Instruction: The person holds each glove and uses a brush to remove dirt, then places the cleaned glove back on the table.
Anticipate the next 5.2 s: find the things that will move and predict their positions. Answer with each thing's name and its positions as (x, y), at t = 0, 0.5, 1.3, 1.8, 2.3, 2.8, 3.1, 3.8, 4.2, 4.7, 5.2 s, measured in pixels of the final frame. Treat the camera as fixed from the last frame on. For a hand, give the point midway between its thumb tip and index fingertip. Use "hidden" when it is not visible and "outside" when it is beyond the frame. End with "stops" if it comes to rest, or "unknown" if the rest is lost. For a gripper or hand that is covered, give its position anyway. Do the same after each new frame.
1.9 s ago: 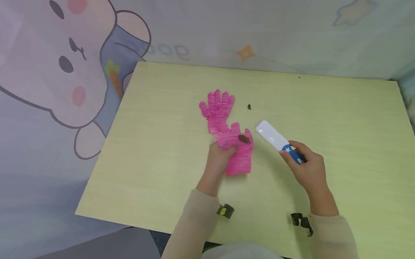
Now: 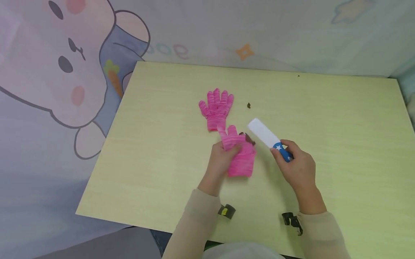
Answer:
pink knit glove: (240, 153) (239, 154) (247, 153) (248, 133) (246, 140) (242, 141) (241, 145) (234, 137) (234, 133) (232, 131) (234, 135)
white brush with blue handle: (270, 140) (270, 144) (290, 140) (293, 140) (287, 141) (285, 141) (261, 142) (261, 141) (270, 140) (269, 150) (267, 152)
left hand: (237, 144) (237, 145) (239, 141) (233, 133) (242, 141) (242, 139) (239, 139) (237, 138) (233, 136) (230, 136) (229, 134)
right hand: (272, 145) (270, 148) (267, 147) (268, 143) (260, 146) (265, 146) (267, 147) (264, 145) (268, 145) (270, 153) (270, 154)

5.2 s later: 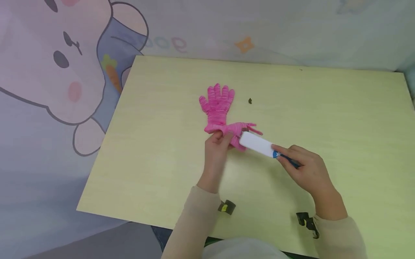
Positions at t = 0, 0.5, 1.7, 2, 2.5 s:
pink knit glove: (235, 132) (234, 131) (231, 131) (234, 133) (231, 122)
white brush with blue handle: (268, 150) (268, 150) (272, 150) (268, 145) (283, 140)
left hand: (229, 131) (230, 132) (226, 132) (231, 132) (228, 123)
right hand: (271, 152) (271, 152) (274, 151) (273, 149) (282, 144)

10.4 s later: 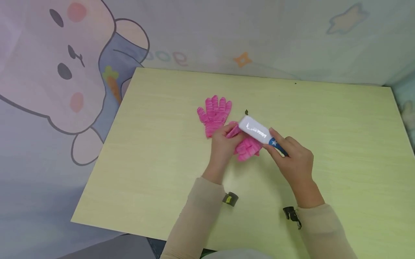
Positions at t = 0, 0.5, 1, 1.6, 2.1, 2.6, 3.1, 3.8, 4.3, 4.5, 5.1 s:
white brush with blue handle: (264, 136) (267, 137) (267, 139) (272, 134) (268, 135) (264, 141) (268, 134) (269, 134) (270, 130) (263, 136) (264, 127)
left hand: (241, 129) (241, 132) (242, 135) (242, 137) (242, 138) (242, 138) (242, 139) (243, 140) (243, 138) (243, 135) (242, 134)

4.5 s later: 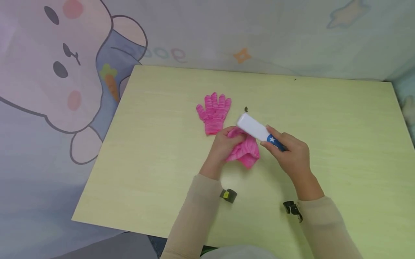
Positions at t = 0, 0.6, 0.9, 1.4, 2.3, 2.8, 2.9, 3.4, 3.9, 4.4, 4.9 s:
white brush with blue handle: (263, 133) (264, 124) (269, 120) (271, 121) (264, 130) (258, 132) (260, 132) (263, 128) (264, 128) (264, 129) (261, 129)
right hand: (263, 135) (261, 128) (264, 125) (265, 127) (260, 135) (257, 136) (257, 135) (260, 131) (262, 132) (264, 132) (260, 133)

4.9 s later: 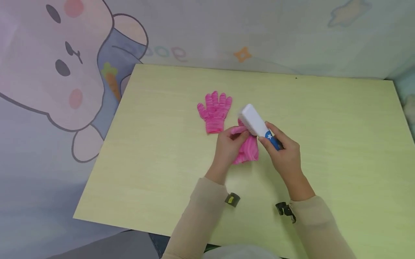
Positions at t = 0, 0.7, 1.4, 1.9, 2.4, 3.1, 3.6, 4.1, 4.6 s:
pink knit glove: (246, 145) (246, 146) (246, 149) (246, 150) (247, 150) (240, 139) stops
white brush with blue handle: (261, 127) (263, 130) (264, 131) (263, 130) (264, 129) (277, 121) (258, 131) stops
left hand: (245, 131) (246, 132) (248, 135) (247, 136) (249, 137) (240, 131) (236, 128) (234, 130) (232, 130)
right hand: (261, 132) (256, 137) (260, 139) (262, 139) (261, 140) (271, 133) (258, 135) (262, 136) (257, 137)

